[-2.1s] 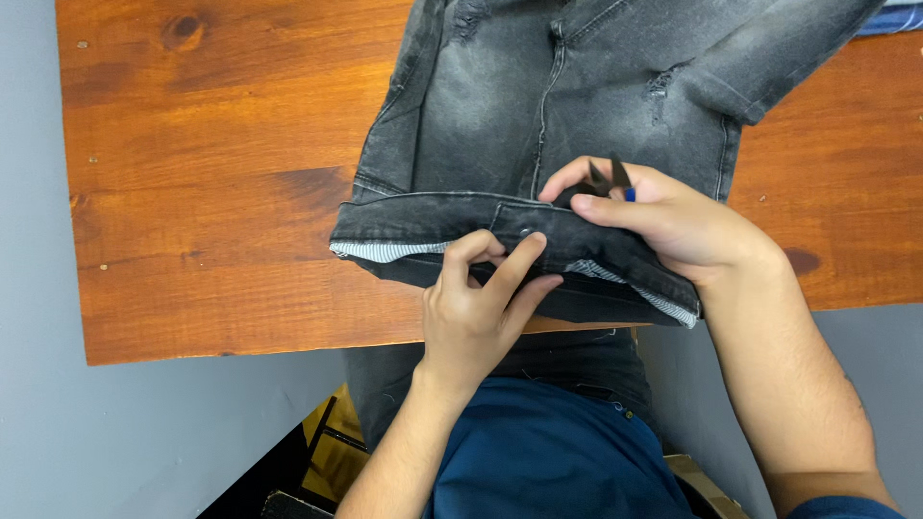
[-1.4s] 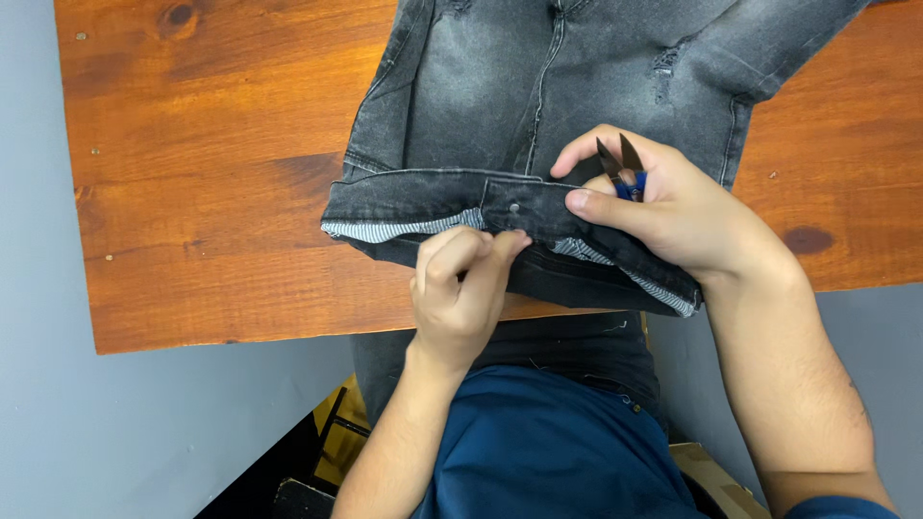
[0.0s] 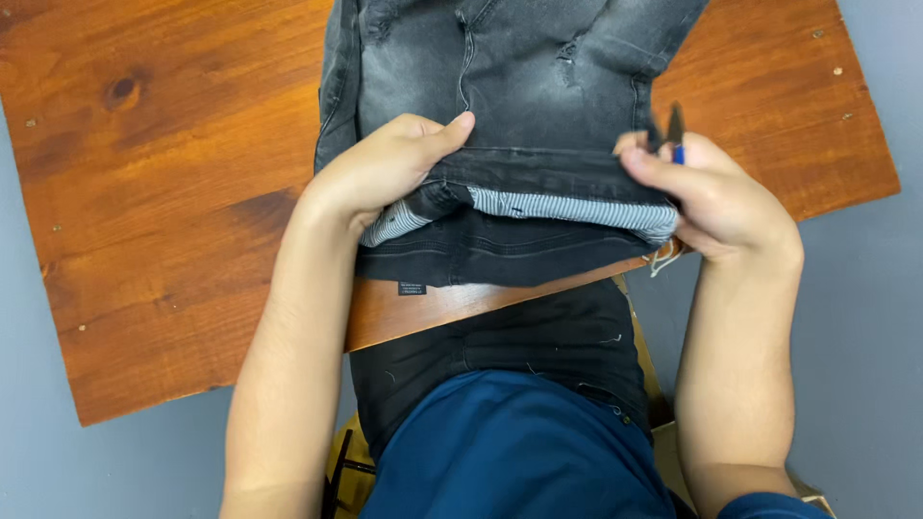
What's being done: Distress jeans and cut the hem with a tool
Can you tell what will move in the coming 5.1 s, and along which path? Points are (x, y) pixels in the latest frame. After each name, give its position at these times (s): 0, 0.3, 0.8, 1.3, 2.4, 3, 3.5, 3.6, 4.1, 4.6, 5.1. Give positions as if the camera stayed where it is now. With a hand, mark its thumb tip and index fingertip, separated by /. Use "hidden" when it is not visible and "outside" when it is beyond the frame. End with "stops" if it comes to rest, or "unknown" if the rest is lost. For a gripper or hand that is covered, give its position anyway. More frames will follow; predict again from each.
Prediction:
dark gray distressed jeans: (498, 130) (507, 105) (525, 71) (482, 101) (475, 147) (494, 122) (416, 138) (415, 141) (380, 172) (418, 168) (418, 176)
blue-handled thread snips: (668, 141) (688, 165) (687, 160) hidden (670, 237) (702, 96) (581, 120) (554, 125) (408, 153) (402, 144) (407, 143)
left hand: (476, 129)/(496, 184) (458, 91)/(455, 154) (618, 236)/(581, 172) (481, 213)/(488, 225) (615, 396)/(672, 386) (375, 335)/(341, 250) (274, 298)/(265, 244) (271, 304)/(267, 244) (263, 312)/(304, 263) (306, 265)/(336, 251) (304, 282)/(331, 261)
right hand: (618, 165)/(649, 193) (639, 178)/(672, 203) (639, 174)/(655, 203) (557, 238)/(581, 258) (631, 233)/(637, 246) (666, 92)/(650, 105) (716, 173)/(697, 173) (575, 229)/(573, 178) (365, 173)/(427, 191) (373, 171)/(422, 195) (377, 165)/(422, 199)

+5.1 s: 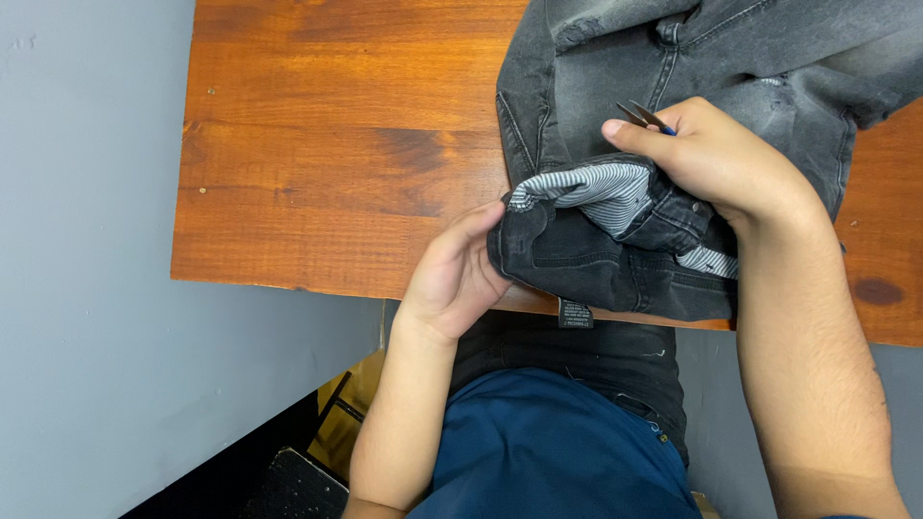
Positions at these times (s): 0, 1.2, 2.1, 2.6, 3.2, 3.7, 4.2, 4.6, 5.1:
dark gray distressed jeans: (663, 159) (870, 163) (802, 168) (762, 157) (775, 143) (786, 186) (795, 200) (771, 192) (769, 190)
blue-handled thread snips: (653, 123) outside (783, 258) outside (891, 206) outside outside outside (781, 375)
left hand: (504, 220)/(535, 210) outside/(892, 187) (677, 111)/(728, 131) (660, 67)/(644, 78) (675, 264)/(661, 227) (621, 201)/(631, 199) (588, 182)/(571, 202) (700, 261)/(674, 249) (722, 271)/(712, 265)
right hand: (604, 133)/(642, 182) (869, 337)/(852, 343) (729, 246)/(738, 229) (842, 270)/(822, 266) (805, 212)/(788, 196) outside outside/(899, 82) (819, 136)/(875, 200) (792, 346)/(689, 343)

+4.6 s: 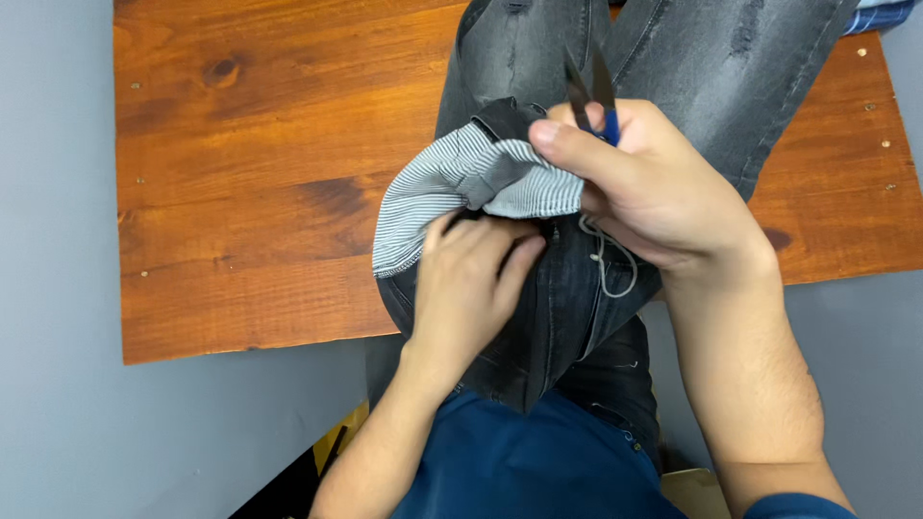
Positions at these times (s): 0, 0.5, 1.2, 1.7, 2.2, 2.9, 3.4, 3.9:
dark gray distressed jeans: (577, 180) (600, 176) (620, 172) (612, 174) (618, 168) (610, 169) (608, 170) (598, 171)
blue-handled thread snips: (598, 115) (613, 327) hidden hidden hidden hidden hidden hidden
left hand: (537, 247)/(521, 241) (568, 251)/(564, 248) (562, 230)/(562, 171) (594, 229)/(587, 222) (609, 227)/(608, 217) (596, 219)/(599, 213) (592, 227)/(593, 215) (759, 424)/(757, 405)
right hand: (533, 138)/(587, 176) (609, 300)/(547, 317) (651, 244)/(628, 253) (635, 272)/(615, 271) (647, 269)/(615, 315) (617, 247)/(623, 289) (615, 249)/(624, 290) unknown

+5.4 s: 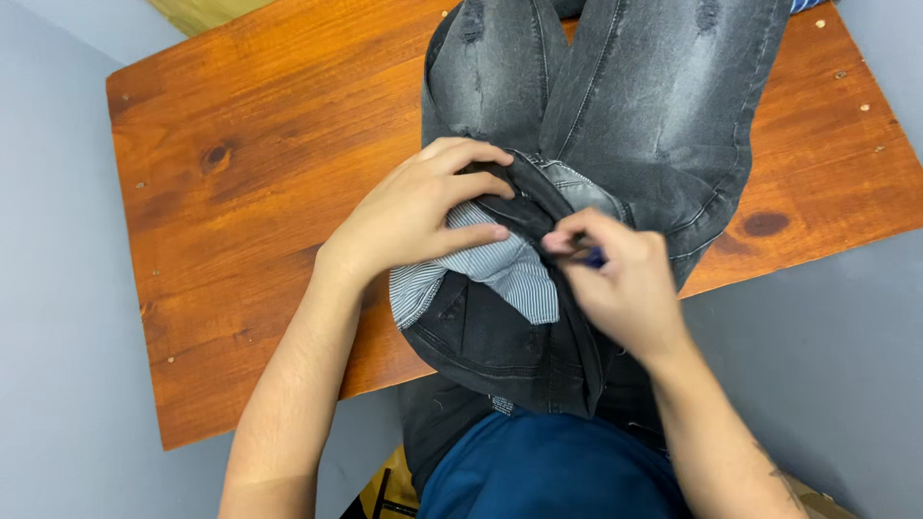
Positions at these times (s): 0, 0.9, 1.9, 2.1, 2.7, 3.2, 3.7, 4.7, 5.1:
dark gray distressed jeans: (584, 180) (607, 188) (598, 208) (594, 210) (583, 212) (575, 214) stops
blue-handled thread snips: (586, 254) (643, 241) (642, 242) (641, 244) (646, 290) (625, 285) (609, 287) (880, 375) (733, 299)
left hand: (508, 243)/(511, 204) (589, 284)/(581, 276) (576, 279)/(575, 271) (570, 281)/(574, 272) (566, 280)/(559, 278) (557, 282)/(555, 283) (552, 281)/(549, 289) (717, 418)/(741, 410) (632, 491)/(651, 460)
right hand: (549, 258)/(551, 255) (594, 234)/(593, 249) (597, 240)/(591, 253) (598, 239)/(596, 247) (626, 286)/(630, 302) (597, 278)/(618, 309) (582, 278)/(603, 308) (853, 340)/(820, 378) (700, 312)/(712, 304)

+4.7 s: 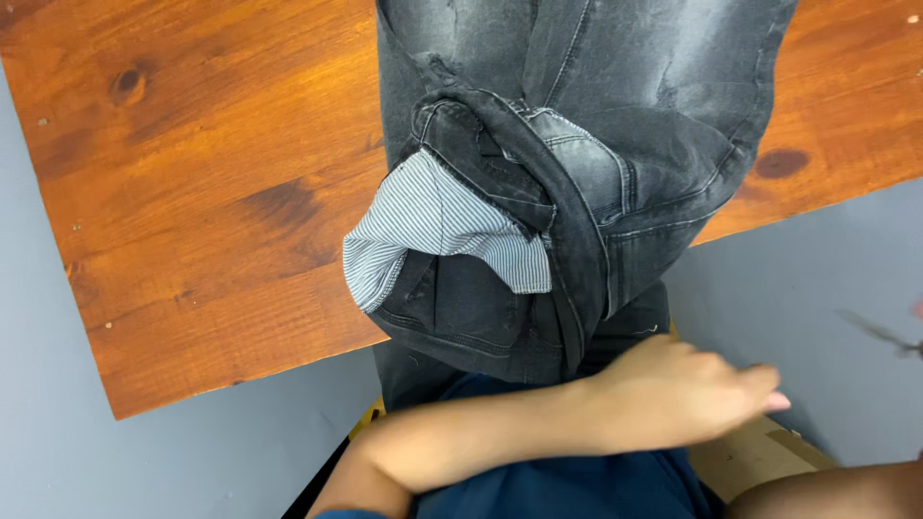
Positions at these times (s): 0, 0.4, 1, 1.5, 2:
dark gray distressed jeans: (555, 159) (555, 159) (562, 143) (591, 70) (499, 104)
blue-handled thread snips: (894, 340) (750, 264) (634, 219) (51, 242) outside
left hand: (718, 404)/(746, 395) (614, 488)/(637, 447) (273, 342)/(315, 382) (361, 314)/(370, 299) (315, 351)/(316, 270)
right hand: (870, 301)/(824, 341) (707, 280)/(723, 269) (568, 219)/(639, 171) (117, 276)/(142, 251) outside/(55, 104)

